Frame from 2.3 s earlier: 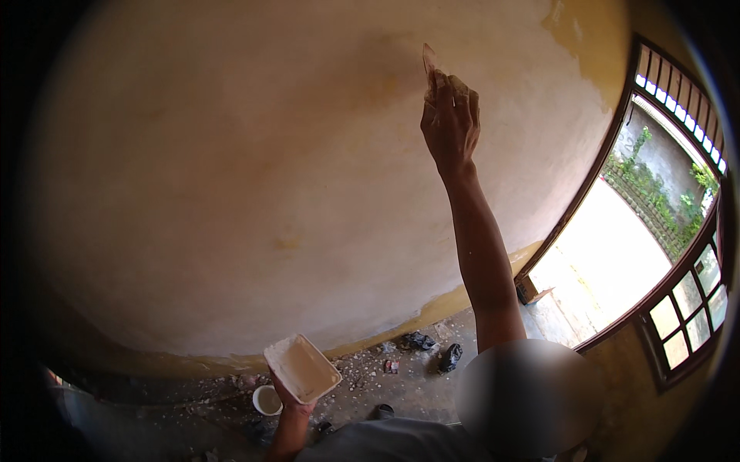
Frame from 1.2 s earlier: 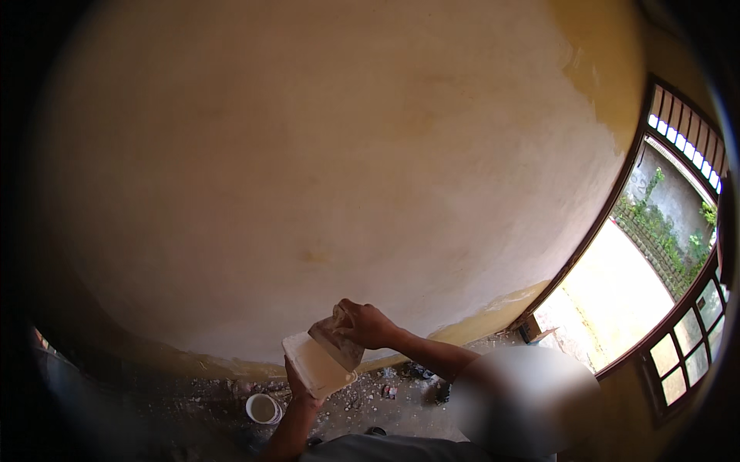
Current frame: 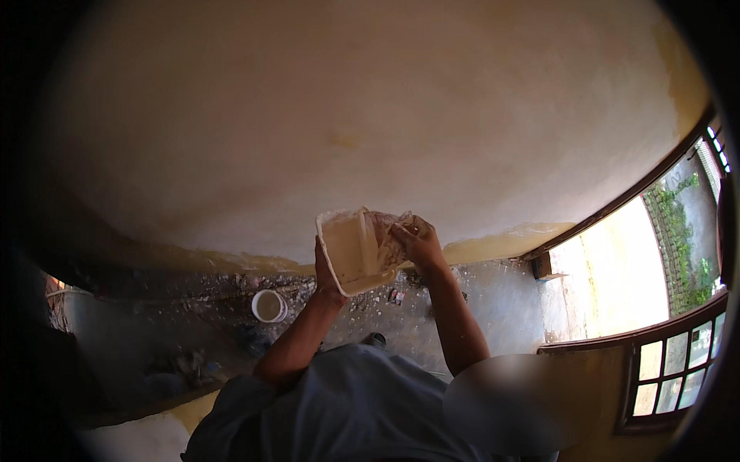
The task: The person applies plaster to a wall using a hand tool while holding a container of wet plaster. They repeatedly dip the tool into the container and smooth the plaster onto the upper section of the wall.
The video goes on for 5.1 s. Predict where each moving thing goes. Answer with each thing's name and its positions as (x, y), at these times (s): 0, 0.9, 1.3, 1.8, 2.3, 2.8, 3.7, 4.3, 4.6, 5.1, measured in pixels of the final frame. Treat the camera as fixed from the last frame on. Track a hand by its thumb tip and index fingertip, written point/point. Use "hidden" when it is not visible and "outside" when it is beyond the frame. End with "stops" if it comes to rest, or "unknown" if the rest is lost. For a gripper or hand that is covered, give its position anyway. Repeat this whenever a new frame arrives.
white rectangular plaster tub: (355, 251) hidden hidden hidden hidden hidden (321, 299) (329, 299) (332, 299) (338, 298)
plaster-coated red scraper: (388, 237) (454, 234) (437, 239) (459, 216) (514, 179) (421, 243) (440, 238) (453, 235) (488, 189) (503, 183)
right hand: (394, 225)/(393, 226) (459, 241)/(457, 238) (438, 244)/(437, 242) (463, 212)/(463, 210) (519, 188)/(517, 183) (421, 246)/(420, 244) (514, 132)/(510, 134) (454, 239)/(455, 235) (497, 191)/(497, 189) (491, 198)/(501, 189)

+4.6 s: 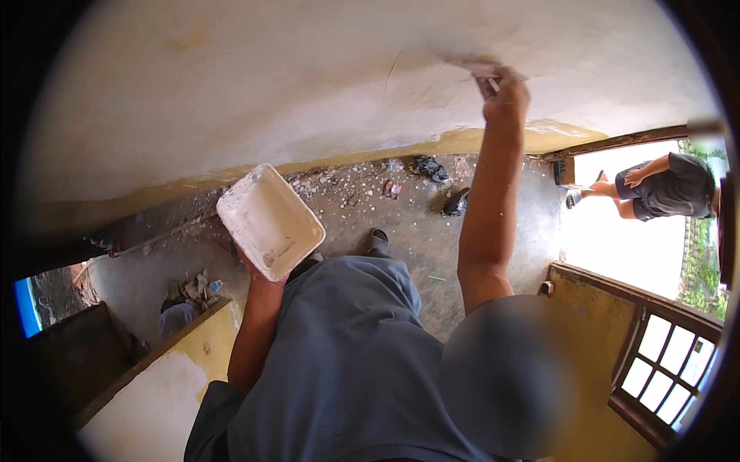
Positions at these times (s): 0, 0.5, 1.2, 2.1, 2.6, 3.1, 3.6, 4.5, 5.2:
white rectangular plaster tub: (267, 223) (273, 222) hidden (263, 243) (262, 246) (259, 249) (262, 245) stops
plaster-coated red scraper: (483, 68) (504, 62) (474, 76) (368, 104) (497, 116) (335, 128) (353, 97) (383, 113) (334, 142)
right hand: (495, 73)/(496, 70) (486, 81)/(501, 70) (457, 91)/(467, 80) (362, 127)/(372, 108) (491, 117)/(500, 115) (335, 139)/(345, 131) (341, 102)/(360, 98) (389, 113)/(387, 111) (336, 154)/(340, 143)

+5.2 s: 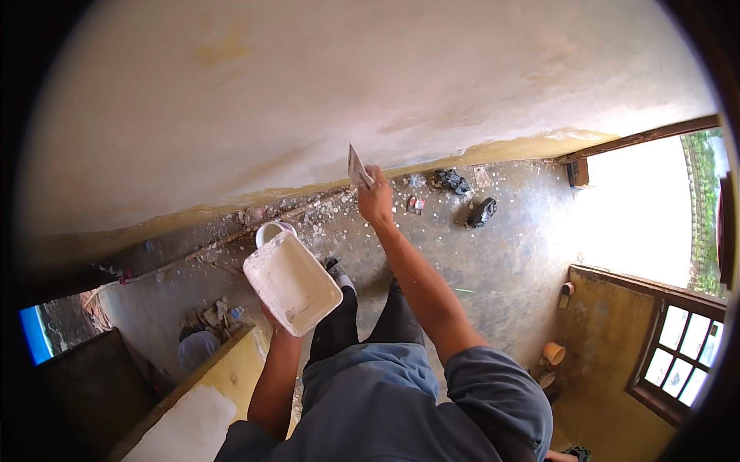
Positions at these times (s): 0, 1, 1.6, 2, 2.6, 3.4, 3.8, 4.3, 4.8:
white rectangular plaster tub: (293, 283) (430, 249) (428, 245) (380, 243) hidden hidden hidden hidden hidden
plaster-coated red scraper: (360, 169) (466, 241) (476, 240) (462, 198) (366, 120) (343, 136) (409, 147) (415, 125) (414, 141)
left hand: (258, 286)/(276, 262) (407, 213)/(447, 211) (391, 204)/(441, 203) (339, 229)/(373, 210) unknown
right hand: (363, 181)/(367, 169) (462, 252)/(478, 229) (475, 239)/(501, 207) (475, 200)/(487, 181) (377, 109)/(380, 109) (346, 137)/(361, 131) (408, 149)/(417, 144) (391, 138)/(403, 133) (417, 137)/(425, 137)

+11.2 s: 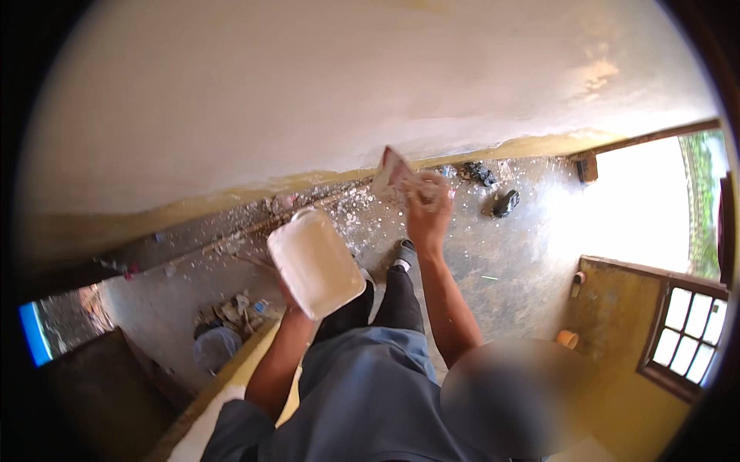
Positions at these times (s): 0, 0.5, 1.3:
plaster-coated red scraper: (397, 177) (377, 221) (369, 220)
right hand: (405, 187)/(409, 177) (376, 212)/(398, 202) (367, 215)/(385, 202)

